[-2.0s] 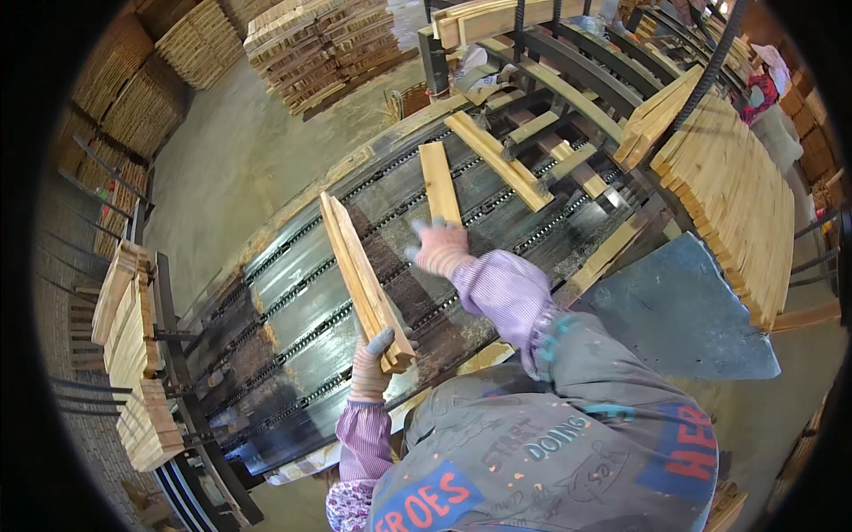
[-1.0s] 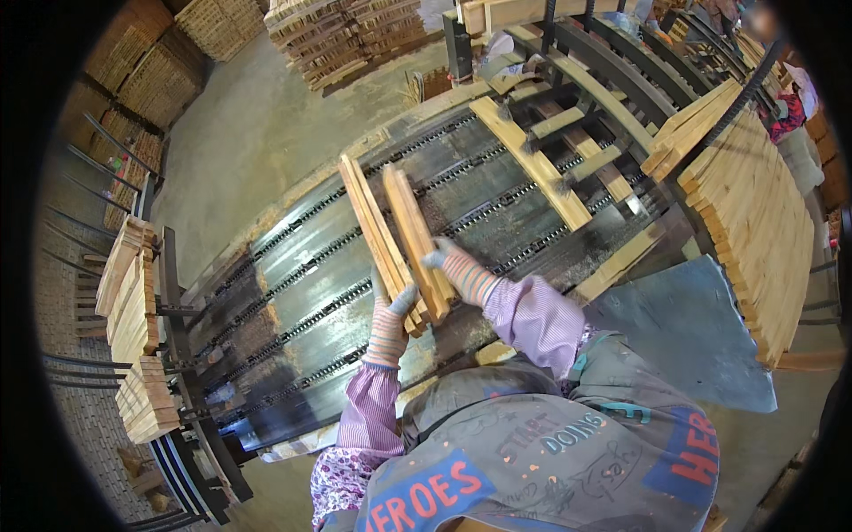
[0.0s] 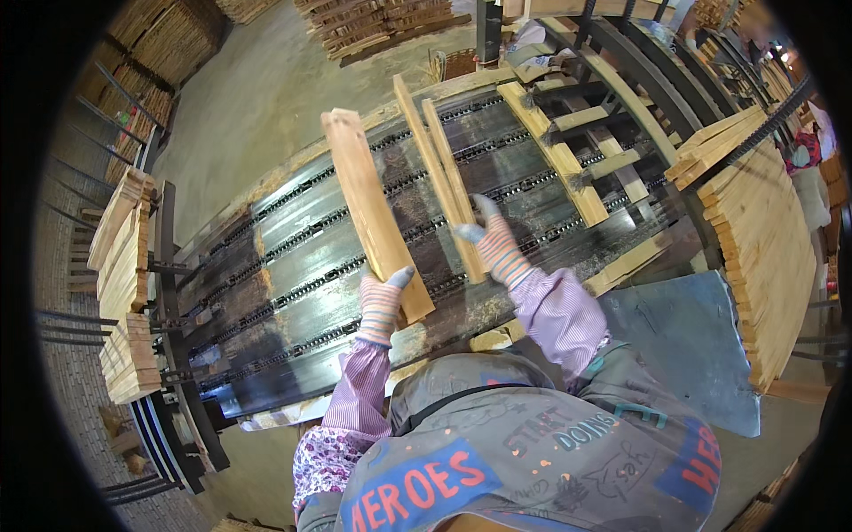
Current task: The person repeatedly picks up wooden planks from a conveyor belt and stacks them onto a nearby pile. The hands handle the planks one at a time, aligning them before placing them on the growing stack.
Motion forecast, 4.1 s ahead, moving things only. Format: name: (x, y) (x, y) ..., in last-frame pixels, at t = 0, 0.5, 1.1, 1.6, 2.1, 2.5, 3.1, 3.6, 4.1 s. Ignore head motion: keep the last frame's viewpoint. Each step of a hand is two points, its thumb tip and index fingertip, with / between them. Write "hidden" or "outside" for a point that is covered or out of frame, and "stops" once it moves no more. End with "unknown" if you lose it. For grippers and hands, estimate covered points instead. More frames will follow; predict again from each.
bundle of wooden planks: (374, 213) (396, 228) (363, 235) (336, 228) (148, 361) (139, 420) (152, 417) stops
short wooden plank: (429, 160) (414, 211) (415, 217) (441, 214) (436, 204) (432, 206) (186, 184) (117, 247) (109, 232)
yellowish wooden plank: (454, 184) (378, 233) (316, 264) (293, 257) hidden hidden hidden hidden hidden
left hand: (409, 269)/(385, 255) (439, 345)/(405, 289) (410, 319)/(357, 275) (372, 281)/(325, 254) (203, 422)/(153, 412) (137, 395)/(129, 418) (184, 431)/(165, 430) (194, 440)/(172, 432) (187, 435)/(169, 432)
right hand: (453, 228)/(466, 197) (423, 266)/(427, 226) (423, 272)/(429, 231) (450, 274)/(457, 231) (460, 255)/(461, 218) (461, 256)/(454, 218) (234, 218)/(226, 177) (125, 234)/(126, 218) (130, 199)/(118, 189)

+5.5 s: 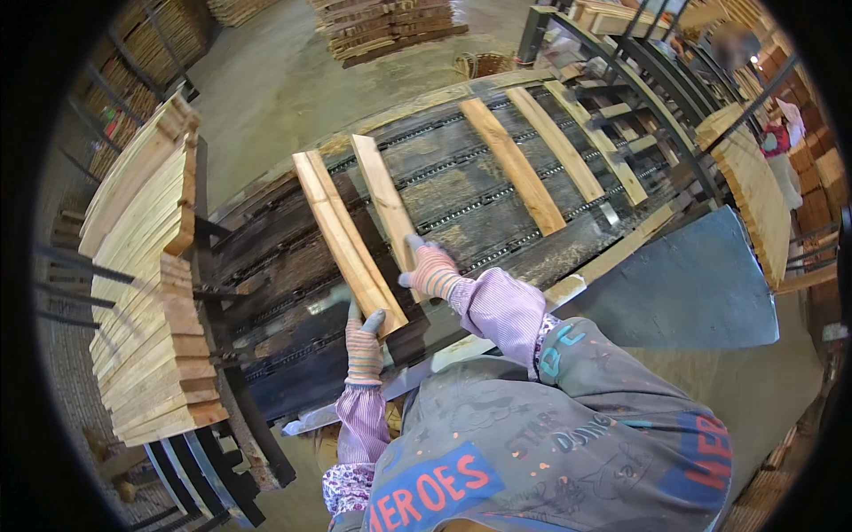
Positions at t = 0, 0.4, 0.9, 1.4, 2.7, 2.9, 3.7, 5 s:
light tan wooden plank: (343, 242) (425, 223) (522, 177) (563, 149) (598, 129) (558, 113) (518, 143) (605, 127)
pinkish wooden plank: (386, 206) (412, 231) (499, 187) (550, 155) (583, 137) hidden hidden hidden
orange-brown wooden plank: (514, 165) (514, 165) (527, 160) (711, 66) hidden hidden hidden hidden
tan wooden plank: (556, 141) (556, 141) (556, 141) (556, 141) (556, 141) (556, 141) (493, 160) (586, 135)
short pale wooden plank: hidden hidden hidden hidden (555, 114) (552, 100) (587, 120) (585, 112)
short brown wooden plank: hidden hidden hidden hidden (642, 86) (642, 86) (655, 103) (666, 97)
left hand: (382, 312)/(366, 288) (420, 302)/(419, 288) (479, 266)/(476, 254) (504, 231)/(506, 223) (590, 214)/(565, 198) (556, 207)/(521, 191) (522, 223)/(474, 205) (615, 197)/(590, 192)
right hand: (404, 281)/(413, 240) (454, 240)/(460, 210) (537, 181)/(523, 189) (701, 103)/(699, 78) (573, 171)/(570, 146) (568, 142)/(567, 119) (613, 175)/(615, 147) (608, 171)/(607, 133)

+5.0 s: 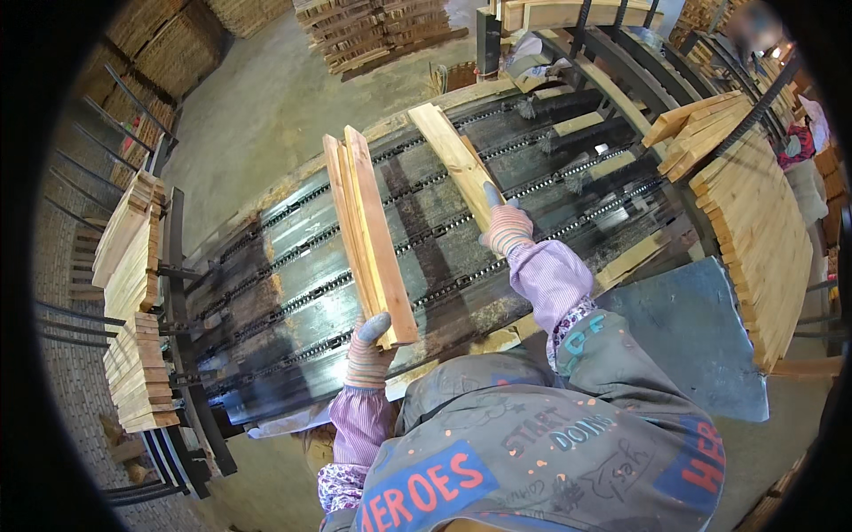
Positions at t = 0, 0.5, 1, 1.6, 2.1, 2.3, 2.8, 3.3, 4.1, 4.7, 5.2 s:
light tan wooden plank: (349, 239) (399, 233) (382, 239) (375, 233) (178, 343) (145, 439) (161, 448) (161, 445) (161, 445) (161, 445) hidden
tan wooden plank: (362, 237) (393, 240) (356, 246) (359, 243) (110, 421) (126, 479) (130, 480) hidden hidden hidden hidden
knotty yellow wooden plank: (379, 237) (413, 235) hidden hidden hidden hidden hidden hidden hidden hidden hidden
short pale wooden plank: (455, 162) (436, 216) (431, 224) (488, 134) (456, 147) (453, 155) (392, 164) (138, 185) (120, 263) hidden hidden
cream wooden plank: hidden hidden hidden hidden hidden hidden hidden hidden hidden (432, 188) (456, 206)
left hand: (381, 317)/(390, 294) (405, 278)/(408, 263) (400, 282)/(403, 275) (418, 309)/(380, 297) (251, 439)/(213, 413) (198, 465)/(178, 462) (170, 452)/(161, 453) (161, 390)/(172, 360) (232, 380)/(236, 357) (166, 507)/(166, 501) outside
right hand: (483, 240)/(495, 184) (439, 291)/(443, 246) (449, 268)/(436, 264) (460, 242)/(472, 217) (491, 197)/(507, 185) (486, 199)/(499, 190) (443, 210)/(447, 200) (182, 219)/(195, 190) (136, 236)/(129, 217) (441, 268)/(448, 244) (496, 304)/(519, 262)

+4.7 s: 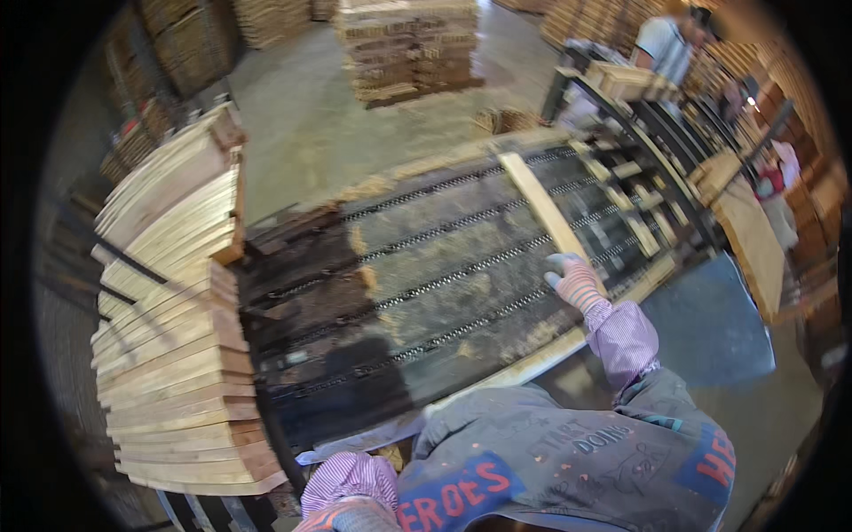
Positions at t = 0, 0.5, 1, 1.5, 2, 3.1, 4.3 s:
cream wooden plank: (546, 213) (548, 233) (558, 235) (596, 209) (601, 206) (620, 216) (631, 215)
streaked wooden plank: hidden (621, 207) (621, 207) (621, 207) (610, 211) (638, 214) hidden
light yellow wooden plank: hidden hidden (670, 207) (670, 207) (670, 207) (649, 200) (682, 203)
golden wooden plank: hidden hidden hidden hidden (679, 199) (679, 199) (641, 194)
left hand: outside (673, 525)/(681, 502) (558, 302)/(552, 302) (624, 311)/(600, 290) (621, 288)/(611, 286) (641, 265)/(627, 256) (655, 255)/(640, 256)
right hand: (547, 276)/(550, 259) (575, 311)/(589, 279) (583, 296)/(570, 290) (606, 274)/(609, 245) (610, 249)/(610, 225) (636, 242)/(634, 222) (636, 240)/(636, 219)

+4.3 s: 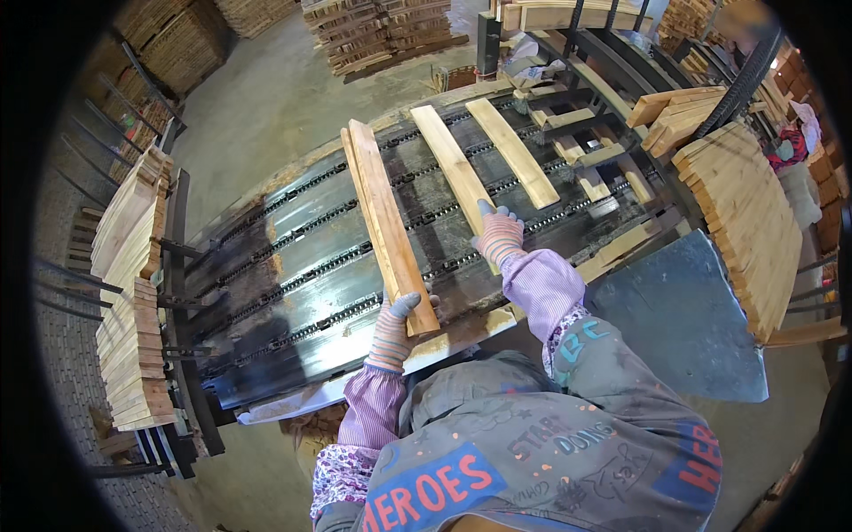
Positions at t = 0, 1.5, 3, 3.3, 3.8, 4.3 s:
cream wooden plank: (382, 229) (490, 173) (461, 183) (459, 174) (481, 179) (504, 171)
light yellow wooden plank: (391, 223) (504, 172) (473, 174) (482, 160) hidden hidden
small bundle of wooden planks: hidden (406, 211) (368, 187) (415, 182) (464, 196) (491, 187)
left hand: (414, 293)/(417, 284) (457, 291)/(414, 259) (393, 235)/(376, 219) (450, 254)/(423, 230) (470, 240)/(468, 235) (512, 237)/(498, 224)
right hand: (475, 241)/(486, 206) (516, 233)/(499, 205) (487, 225)/(470, 210) (484, 223)/(471, 199) (501, 235)/(493, 204) (535, 222)/(513, 196)

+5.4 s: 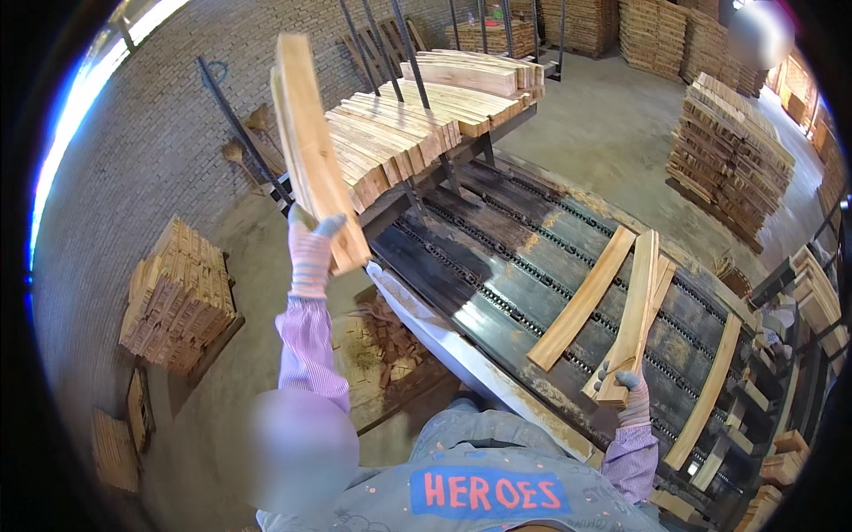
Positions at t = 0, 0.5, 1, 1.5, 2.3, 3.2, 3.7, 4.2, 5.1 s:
small bundle of wooden planks: (314, 153) (316, 174) (316, 221) (332, 227) (332, 227) (332, 227) hidden hidden hidden
whitish wooden plank: (636, 313) (661, 312) (671, 211) (533, 24) hidden hidden hidden hidden hidden
warm tan wooden plank: (584, 298) (584, 298) (584, 298) (584, 298) (609, 274) (688, 320) (718, 383) (725, 400) (263, 215)
split pale wooden plank: (652, 299) (652, 299) (652, 299) (652, 299) (652, 299) (658, 319) (691, 371) (699, 376) hidden
yellow wooden plank: (707, 392) (707, 392) (707, 392) (707, 392) (707, 392) (724, 355) (737, 394) (745, 403) (399, 40)
left hand: (341, 215)/(317, 195) (349, 173)/(314, 184) (331, 221)/(306, 203) (475, 292)/(476, 240) (572, 361)/(563, 324) (652, 386)/(649, 344) (690, 450)/(689, 403) (715, 449)/(701, 406) (357, 323)/(382, 284)
right hand: (622, 374)/(617, 355) (646, 379)/(642, 355) (660, 325)/(656, 281) (594, 87)/(600, 57) (715, 346)/(726, 335) (680, 408)/(710, 396) (689, 424)/(698, 404) (726, 415)/(697, 402) (466, 76)/(488, 42)

